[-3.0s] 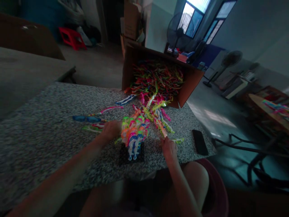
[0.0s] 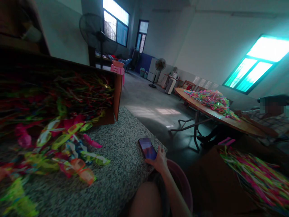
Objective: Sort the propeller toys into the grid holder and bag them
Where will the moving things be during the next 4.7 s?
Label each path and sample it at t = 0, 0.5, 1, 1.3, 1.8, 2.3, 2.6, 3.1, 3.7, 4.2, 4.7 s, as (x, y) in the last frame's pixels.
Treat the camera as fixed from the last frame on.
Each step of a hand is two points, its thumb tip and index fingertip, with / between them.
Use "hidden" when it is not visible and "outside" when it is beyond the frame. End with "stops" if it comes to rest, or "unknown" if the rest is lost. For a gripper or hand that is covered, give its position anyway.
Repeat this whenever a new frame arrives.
black smartphone: (148, 149) (148, 148) outside outside hidden outside outside outside outside outside outside
right hand: (146, 161)/(159, 146) (146, 161)/(156, 146) outside outside outside unknown

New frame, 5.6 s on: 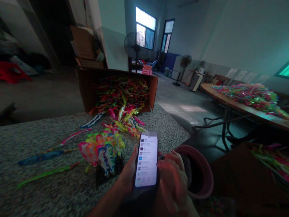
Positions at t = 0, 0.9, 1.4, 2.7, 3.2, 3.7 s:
right hand: (163, 182)/(161, 165) (155, 183)/(153, 164) (156, 176)/(157, 157) (162, 184)/(162, 164) (168, 168)/(163, 159) (147, 179)/(162, 155)

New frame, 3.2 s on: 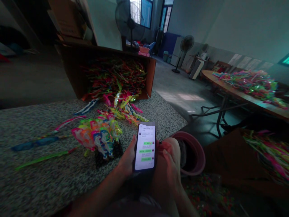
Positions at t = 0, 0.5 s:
right hand: (165, 152)/(159, 144) (144, 162)/(158, 141)

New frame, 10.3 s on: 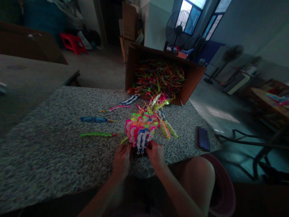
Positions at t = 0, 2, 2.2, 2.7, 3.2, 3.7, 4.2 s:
yellow propeller toy: hidden (97, 137) (86, 136) (128, 132) (122, 135) (123, 133) (125, 128)
yellow propeller toy: hidden (165, 138) (164, 126) (154, 128) (154, 127) (153, 127) (150, 126)
left hand: (132, 149)/(133, 145) (99, 153)/(94, 151) (106, 155)/(104, 152) (132, 146)/(128, 145) (131, 145)/(127, 146) (131, 144)/(128, 143) (132, 143)/(127, 141)
right hand: (147, 147)/(145, 145) (175, 138)/(173, 135) (160, 141)/(160, 138) (149, 141)/(151, 140) (149, 141)/(151, 140) (148, 142)/(149, 139) (147, 141)/(148, 139)

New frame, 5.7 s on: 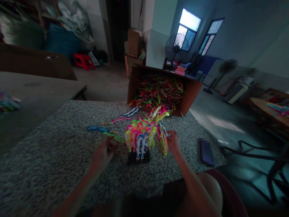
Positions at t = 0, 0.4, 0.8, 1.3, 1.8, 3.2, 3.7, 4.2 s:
green propeller toy: (114, 137) (100, 142) (106, 145) (102, 145) hidden (95, 149) (106, 130) (99, 129)
orange propeller toy: (165, 145) (165, 145) (165, 145) (165, 145) hidden (125, 197) (179, 146) (164, 138)
blue propeller toy: (98, 129) (98, 129) (98, 129) (98, 129) (98, 129) (98, 129) (98, 129) (108, 123)
yellow propeller toy: (162, 143) (165, 151) (160, 164) stops
left hand: (119, 144)/(118, 139) (100, 148)/(100, 143) (103, 152)/(100, 148) (105, 163)/(103, 164) unknown
right hand: (166, 138)/(164, 133) (174, 143)/(169, 141) (166, 146)/(163, 146) (177, 140)/(171, 138) unknown

